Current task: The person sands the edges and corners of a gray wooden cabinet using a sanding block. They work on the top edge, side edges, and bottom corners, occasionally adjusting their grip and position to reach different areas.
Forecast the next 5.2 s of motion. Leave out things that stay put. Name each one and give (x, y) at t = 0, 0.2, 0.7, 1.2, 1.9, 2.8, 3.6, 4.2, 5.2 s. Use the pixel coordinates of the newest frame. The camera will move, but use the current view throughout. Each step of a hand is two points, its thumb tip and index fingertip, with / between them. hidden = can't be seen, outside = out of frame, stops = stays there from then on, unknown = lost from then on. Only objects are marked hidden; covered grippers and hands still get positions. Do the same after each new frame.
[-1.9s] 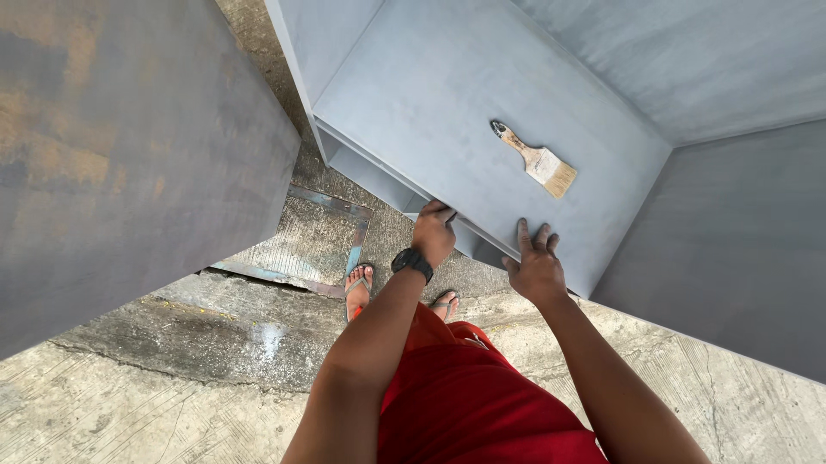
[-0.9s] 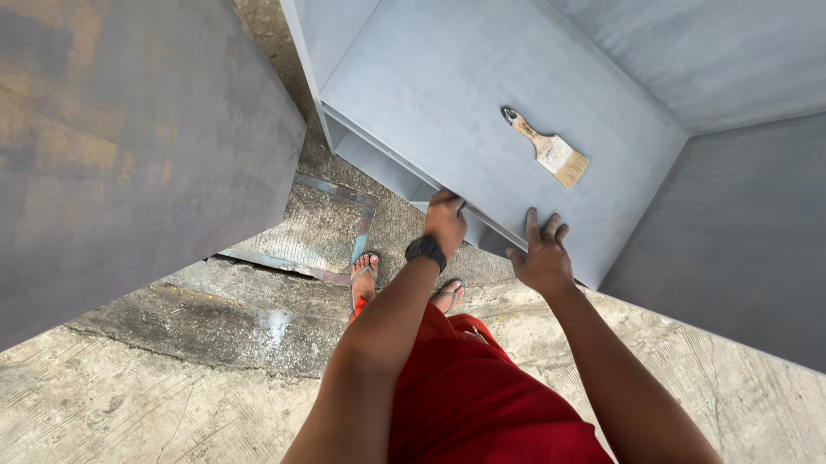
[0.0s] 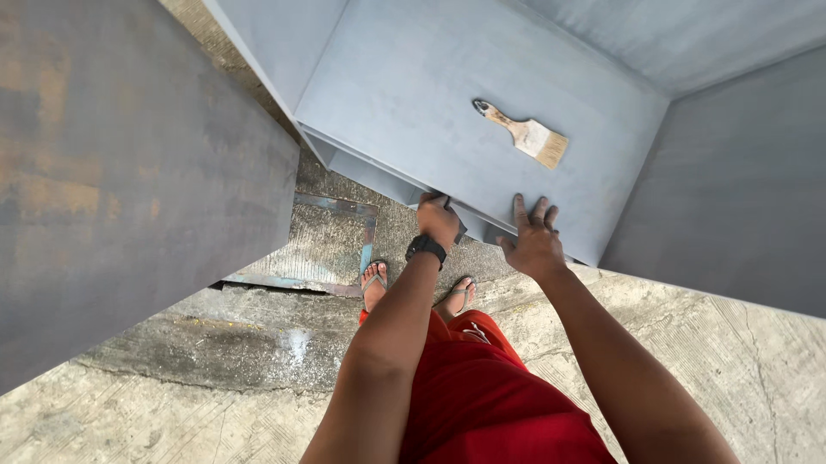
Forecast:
dark gray folded sandpaper: (456, 223) (450, 214) (457, 221) (448, 219) (456, 285) (598, 376) (607, 399) (549, 404) (586, 358)
left hand: (451, 203)/(455, 194) (451, 205)/(455, 196) (450, 199)/(455, 190) (450, 206)/(455, 193) (464, 268)/(454, 257) (585, 366)/(576, 354) (580, 396)/(582, 395) (524, 398)/(535, 394) (538, 378)/(534, 362)
right hand: (500, 247)/(521, 201) (501, 246)/(522, 203) (503, 245)/(520, 202) (505, 245)/(521, 202) (507, 289)/(505, 274) (617, 398)/(615, 384) (618, 411)/(618, 420) (563, 428)/(563, 434) (594, 378)/(588, 379)

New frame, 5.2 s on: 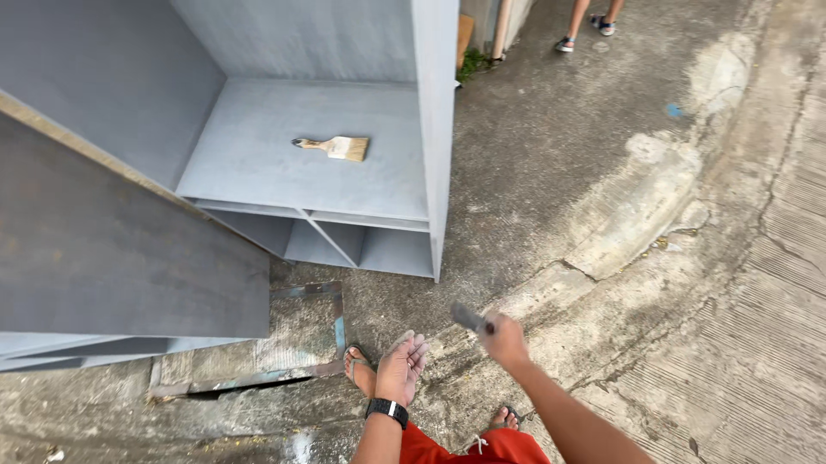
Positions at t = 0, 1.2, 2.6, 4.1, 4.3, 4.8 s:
dark gray folded sandpaper: (470, 318) (494, 341) (463, 348) (462, 361) (462, 353) (457, 332)
left hand: (412, 347)/(414, 337) (497, 341)/(491, 330) (475, 343)/(462, 340) (450, 345)/(486, 363) (439, 335)/(486, 354) (445, 348)/(438, 335)
right hand: (488, 338)/(482, 341) (506, 339)/(506, 328) (481, 322)/(476, 324) (476, 346)/(473, 340) (477, 332)/(475, 329) (489, 330)/(486, 328)

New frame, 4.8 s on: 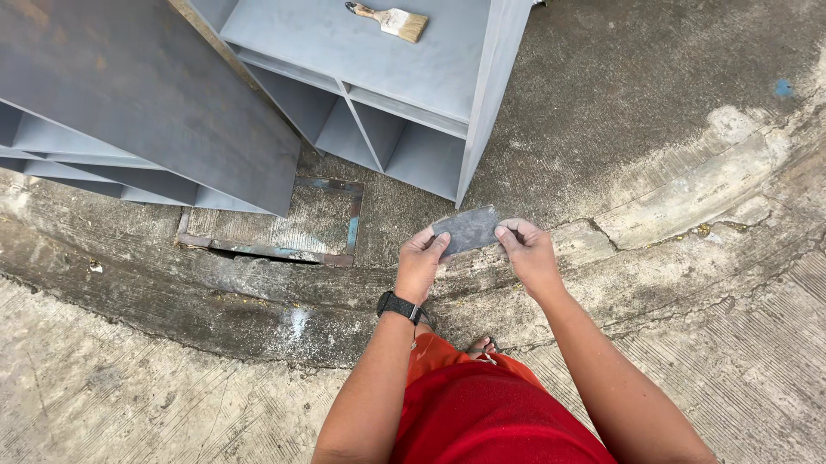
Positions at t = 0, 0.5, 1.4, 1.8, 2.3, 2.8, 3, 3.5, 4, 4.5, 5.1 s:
dark gray folded sandpaper: (466, 232) (476, 252) (428, 192) (367, 151) (349, 100) (357, 103) (377, 112) (369, 107) (380, 113) (410, 125) (450, 131)
left hand: (451, 242)/(447, 231) (451, 248)/(453, 241) (418, 191)/(419, 184) (372, 158)/(364, 154) (360, 120)/(353, 93) (360, 116)/(356, 101) (384, 135)/(384, 110) (370, 125)/(370, 114) (380, 131)/(390, 113) (406, 149)/(419, 131) (456, 145)/(459, 136)
right hand: (499, 237)/(496, 235) (496, 253)/(492, 250) (445, 201)/(446, 200) (469, 6)/outside (538, 6)/outside (541, 7)/outside (537, 7)/outside (536, 8)/(584, 2) (542, 9)/(591, 2) (540, 3)/outside (535, 1)/outside

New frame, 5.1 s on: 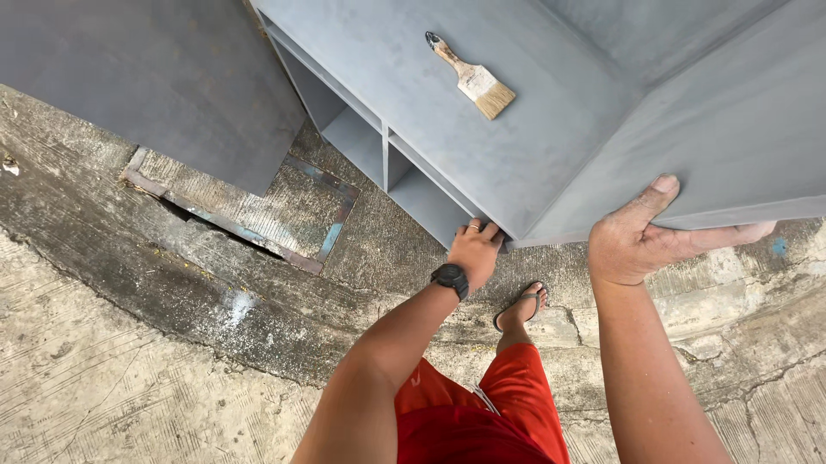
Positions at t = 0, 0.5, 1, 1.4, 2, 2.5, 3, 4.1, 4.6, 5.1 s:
dark gray folded sandpaper: (494, 233) (491, 230) (496, 244) (483, 258) (490, 250) (495, 252) (498, 245) (503, 250) (500, 250) (491, 237)
left hand: (495, 253)/(501, 243) (471, 252)/(509, 250) (503, 259)/(497, 242) (483, 244)/(492, 259) (514, 241)/(491, 239) (516, 246)/(494, 245) (509, 243)/(502, 247) (510, 246)/(505, 252) (517, 245)/(513, 254) (510, 241)/(501, 244)
right hand: (678, 192)/(757, 242) (669, 188)/(762, 226) (647, 189)/(744, 207) (667, 195)/(764, 196) (665, 195)/(763, 196) (649, 193)/(750, 206) (647, 191)/(742, 205) (643, 191)/(738, 205) (642, 191)/(739, 206) (637, 194)/(727, 213)

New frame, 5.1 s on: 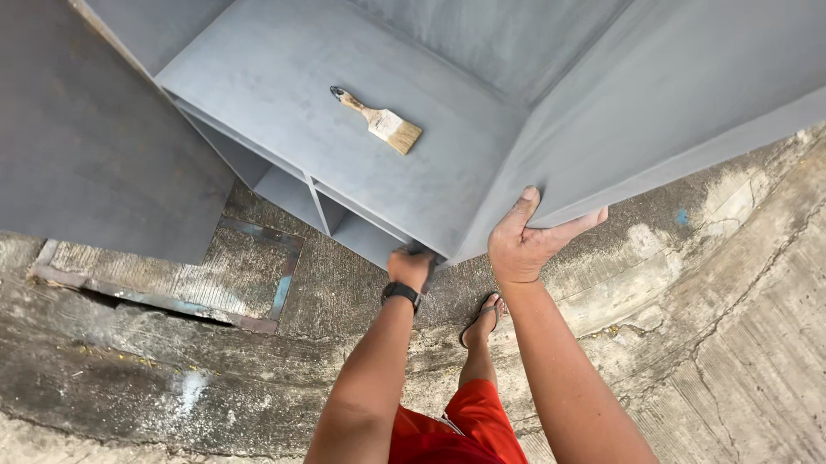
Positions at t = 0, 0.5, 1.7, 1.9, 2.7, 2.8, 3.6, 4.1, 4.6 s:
dark gray folded sandpaper: (425, 259) (417, 259) (365, 227) (395, 245) (350, 219) (375, 232) (350, 217) (416, 268) (408, 259)
left hand: (442, 260)/(435, 264) (437, 255)/(438, 265) (370, 224)/(372, 226) (405, 248)/(404, 249) (354, 214)/(353, 217) (382, 227)/(379, 223) (346, 209)/(354, 221) (421, 262)/(422, 261) (408, 253)/(423, 264)
right hand: (525, 198)/(594, 201) (530, 202)/(592, 221) (550, 205)/(602, 231) (551, 207)/(603, 232) (553, 207)/(599, 237) (555, 207)/(601, 240) (555, 213)/(606, 239) (562, 206)/(612, 234) (559, 202)/(611, 231)

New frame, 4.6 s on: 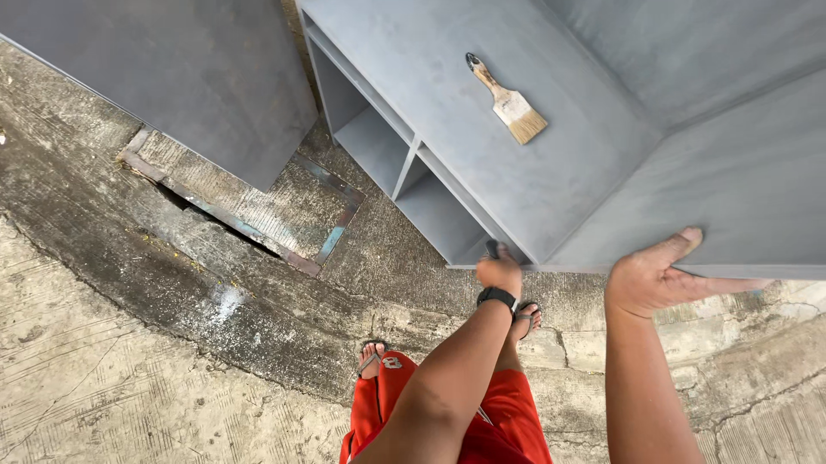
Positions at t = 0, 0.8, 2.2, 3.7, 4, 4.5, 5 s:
dark gray folded sandpaper: (496, 250) (505, 251) (477, 218) (468, 277) (458, 258) (441, 199) (437, 221)
left hand: (499, 244)/(510, 260) (513, 256)/(490, 237) (485, 234)/(464, 212) (487, 265)/(473, 262) (443, 241)/(433, 230) (410, 192)/(407, 195) (391, 222)/(386, 216)
right hand: (700, 243)/(760, 292) (691, 247)/(754, 294) (680, 248)/(744, 298) (443, 297)/(470, 276) (458, 272)/(456, 261) (440, 221)/(446, 217) (427, 231)/(440, 236)

